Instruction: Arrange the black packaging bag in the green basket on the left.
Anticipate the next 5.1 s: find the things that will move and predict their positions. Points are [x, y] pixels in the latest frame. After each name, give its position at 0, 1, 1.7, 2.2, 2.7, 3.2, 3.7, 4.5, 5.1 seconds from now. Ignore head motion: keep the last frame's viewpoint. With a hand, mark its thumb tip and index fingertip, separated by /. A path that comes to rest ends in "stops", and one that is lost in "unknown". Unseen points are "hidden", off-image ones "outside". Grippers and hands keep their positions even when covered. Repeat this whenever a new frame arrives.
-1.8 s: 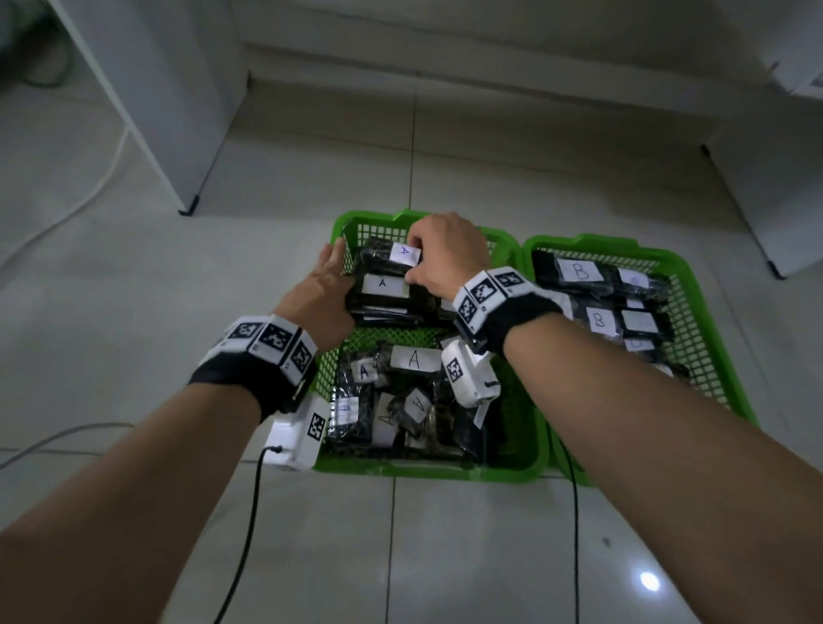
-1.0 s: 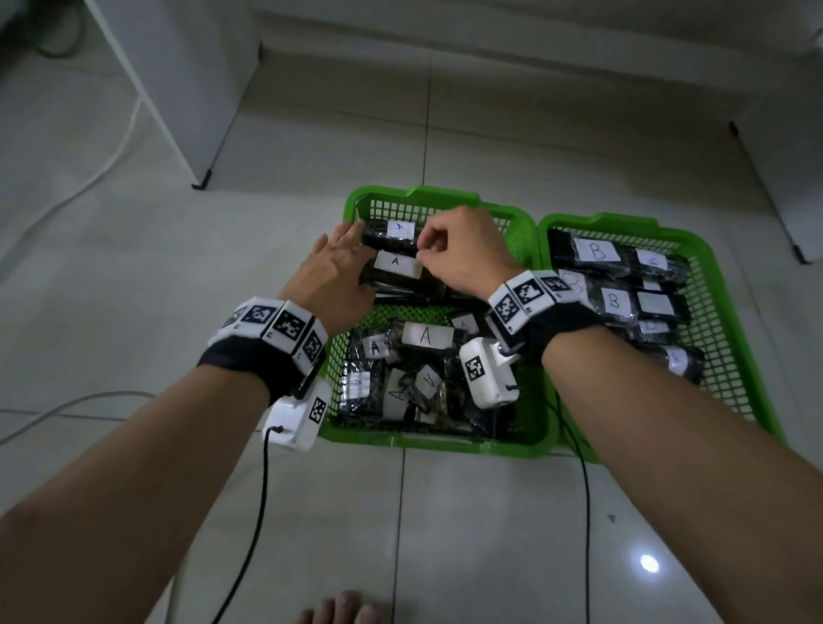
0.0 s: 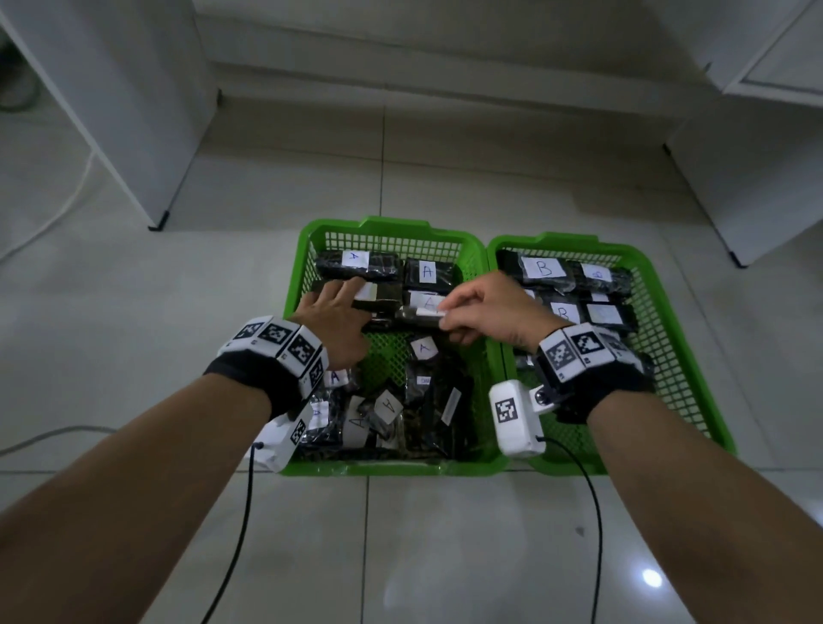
long black bag with wide A label: [392, 319] [367, 358] stops
small black bag labeled A: hidden hidden [367, 339] [338, 324] [348, 317] [341, 313] [366, 266] [373, 277] [371, 277]
small black bag labeled A: hidden hidden hidden hidden hidden [435, 329] [453, 277] [424, 283] [422, 261]
left hand: [364, 339]/[375, 322] [356, 330]/[356, 340] [359, 346]/[358, 335] [328, 333]/[332, 324] [318, 327]/[322, 313] [315, 325]/[321, 317] [344, 281]/[347, 263] [369, 300]/[357, 274] [367, 299]/[355, 278]
right hand: [444, 326]/[440, 319] [410, 387]/[426, 359] [392, 390]/[398, 366] [373, 395]/[381, 377] [329, 422]/[339, 400] [447, 321]/[431, 309] [445, 304]/[447, 268] [442, 287]/[436, 266] [434, 251]/[438, 245]

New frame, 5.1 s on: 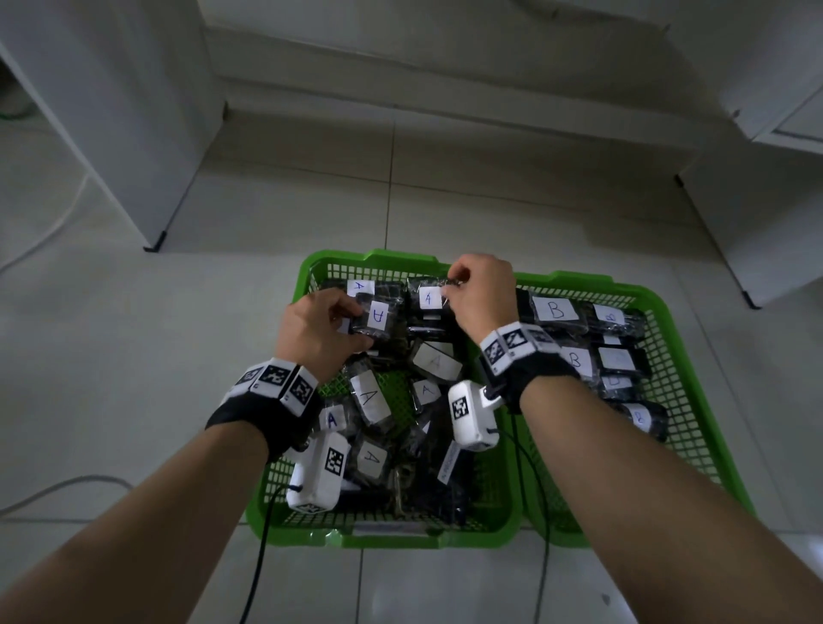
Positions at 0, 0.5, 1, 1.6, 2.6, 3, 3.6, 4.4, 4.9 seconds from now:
long black bag with wide A label: [369, 396] [369, 396] [369, 396] [369, 396] [369, 396] [369, 396] [369, 396] [372, 338] [348, 311]
small black bag labeled A: [375, 316] [377, 318] [380, 319] [422, 296] [423, 329] [417, 334] [419, 350] stops
black bag with faint A label: [436, 363] [436, 363] [426, 345] [431, 340] stops
left hand: [371, 339]/[359, 316] [372, 339]/[359, 317] [372, 339]/[361, 315] [402, 317]/[408, 304] [373, 342]/[384, 303] [349, 334]/[358, 289] [352, 338]/[363, 313] [334, 342]/[331, 292] [320, 351]/[299, 276]
right hand: [443, 288]/[447, 282] [429, 332]/[435, 317] [447, 343]/[437, 340] [413, 287]/[424, 271] [423, 367]/[428, 326] [452, 362]/[433, 319] [402, 404]/[402, 374] [376, 365]/[377, 331] [358, 331]/[358, 302]

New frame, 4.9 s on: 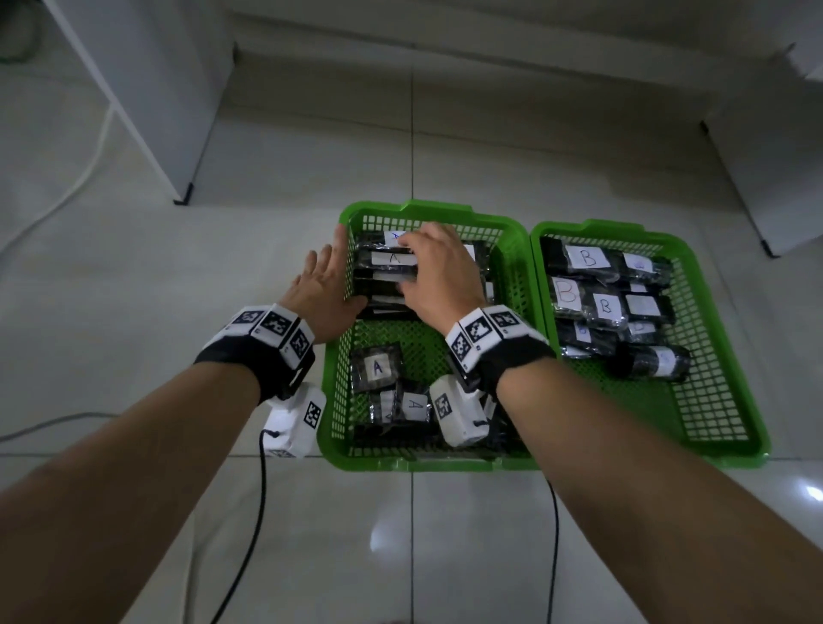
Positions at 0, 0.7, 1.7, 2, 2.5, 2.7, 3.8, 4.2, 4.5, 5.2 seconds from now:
small black bag with bold blue A: [377, 368] [397, 331] [396, 333] [388, 337] [395, 342] [389, 340] hidden hidden [381, 353] [381, 353]
small black bag with large A label: [383, 408] [411, 360] [470, 335] [448, 337] [440, 346] [435, 347] [438, 342] [437, 348] [436, 355] [436, 355]
small shiny black bag labeled A: hidden hidden hidden hidden hidden hidden hidden [471, 359] [440, 323] [420, 328]
left hand: [363, 300]/[340, 226] [401, 349]/[402, 322] [388, 329]/[397, 306] [375, 329]/[386, 313] [364, 356]/[394, 363] [360, 363]/[392, 364] [396, 375]/[439, 355] [422, 363]/[438, 354] [430, 313]/[443, 305] [410, 323]/[418, 308]
right hand: [401, 280]/[400, 251] [419, 360]/[413, 334] [471, 336]/[461, 318] [452, 339]/[460, 336] [457, 330]/[450, 326] [460, 331]/[443, 326] [468, 350]/[479, 344] [485, 334]/[495, 340] [497, 319]/[486, 321] [468, 340]/[484, 332]

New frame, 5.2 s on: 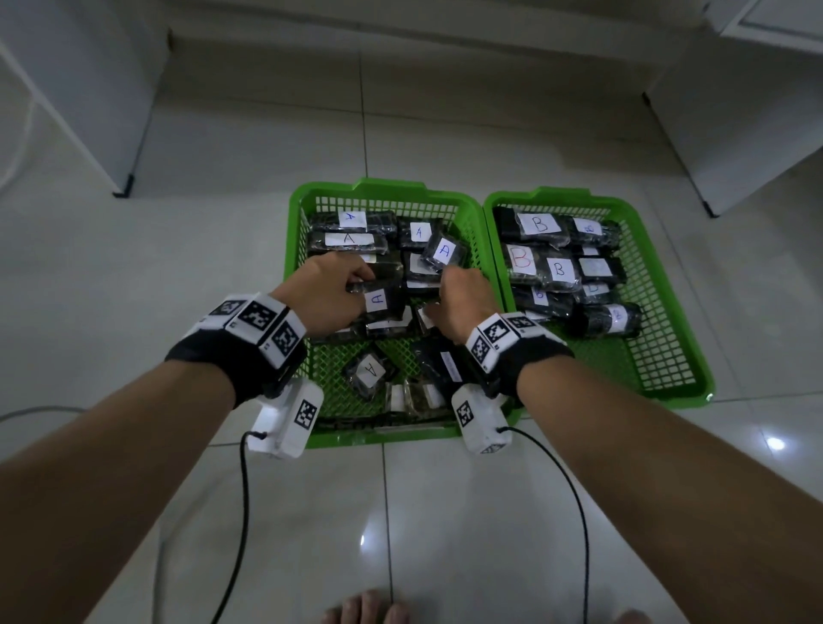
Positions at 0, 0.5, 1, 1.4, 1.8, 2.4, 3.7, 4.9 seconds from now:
small black bag labeled A: [445, 251] [445, 251] [445, 251] [445, 251] [445, 251] [445, 251] [448, 232] [431, 308]
small square black bag labeled A: [369, 371] [369, 371] [362, 376] [402, 341] [442, 307] [433, 312] [431, 315] hidden
small shiny black bag labeled A: [378, 301] [359, 284] [347, 283] [353, 283] [364, 287] [372, 331] [369, 325] [362, 314]
large flat black bag: [445, 365] [445, 365] [445, 365] [445, 365] [445, 365] [445, 365] [445, 365] [463, 374]
left hand: [366, 297]/[374, 282] [337, 261]/[347, 268] [320, 267]/[334, 264] [326, 271]/[343, 264] [335, 271]/[353, 271] [351, 316]/[367, 312] [352, 313]/[364, 309] [341, 295]/[356, 289]
right hand: [429, 312]/[443, 303] [438, 324]/[442, 325] [365, 375]/[385, 362] [354, 394]/[357, 380] [435, 298]/[422, 293] [456, 302]/[440, 294] [458, 268]/[454, 229] [428, 369]/[457, 357]

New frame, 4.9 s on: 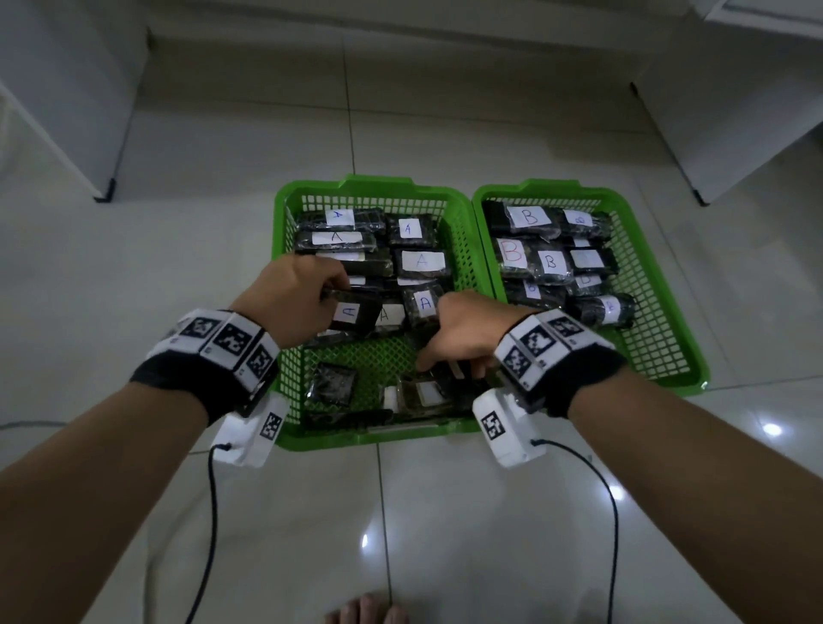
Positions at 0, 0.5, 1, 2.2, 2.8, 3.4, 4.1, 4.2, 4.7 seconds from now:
large flat black bag: [454, 371] [451, 304] [443, 294] [399, 290] [405, 308] [411, 301] stops
brownish bag with large A label: [424, 394] [424, 394] [424, 394] [424, 394] [424, 394] [413, 350] [349, 299] [350, 282] [336, 277]
left hand: [329, 295]/[345, 288] [340, 358]/[339, 292] [342, 340]/[328, 318] [381, 268]/[386, 257] [355, 322]/[345, 301] [355, 266]/[348, 286] [315, 275]/[320, 274] [302, 255]/[300, 261] [320, 264]/[328, 240]
right hand: [420, 367]/[449, 353] [446, 285]/[465, 288] [465, 300]/[466, 287] [415, 319]/[399, 266] [437, 326]/[419, 289] [417, 380]/[416, 344] [358, 331]/[366, 287] [350, 311]/[372, 274] [382, 290]/[372, 232]

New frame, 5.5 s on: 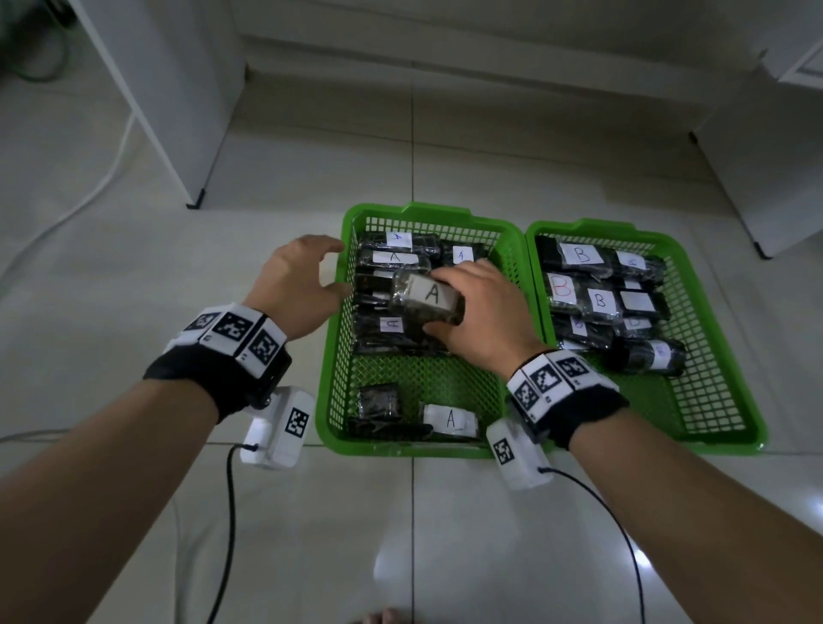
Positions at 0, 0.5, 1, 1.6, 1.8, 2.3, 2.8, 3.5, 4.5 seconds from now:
brownish bag with large A label: [428, 296] [384, 311] [409, 322] stops
small dark square bag: [378, 401] [378, 401] [378, 401] [411, 323] [429, 302] [462, 283] [454, 313] [445, 317] [445, 317]
small bag covered by white A label: [450, 419] [450, 419] [450, 419] [450, 419] [450, 419] [450, 419] [450, 419] [450, 423] [483, 273]
thin flat black bag: [390, 430] [390, 430] [390, 430] [390, 430] [390, 430] [390, 430] [390, 430] [404, 435] [427, 287]
left hand: [355, 285]/[352, 251] [338, 308]/[347, 276] [354, 308]/[344, 296] [405, 292]/[398, 317] [413, 301]/[410, 286] [440, 282]/[433, 269] [410, 335]/[415, 324] [402, 435]/[399, 417] [400, 271]/[416, 271]
right hand: [419, 331]/[430, 282] [390, 347]/[395, 306] [394, 401]/[381, 373] [440, 331]/[430, 310] [445, 337]/[445, 307] [438, 312]/[462, 261] [459, 336]/[456, 308] [449, 433]/[457, 411] [482, 292]/[482, 258]

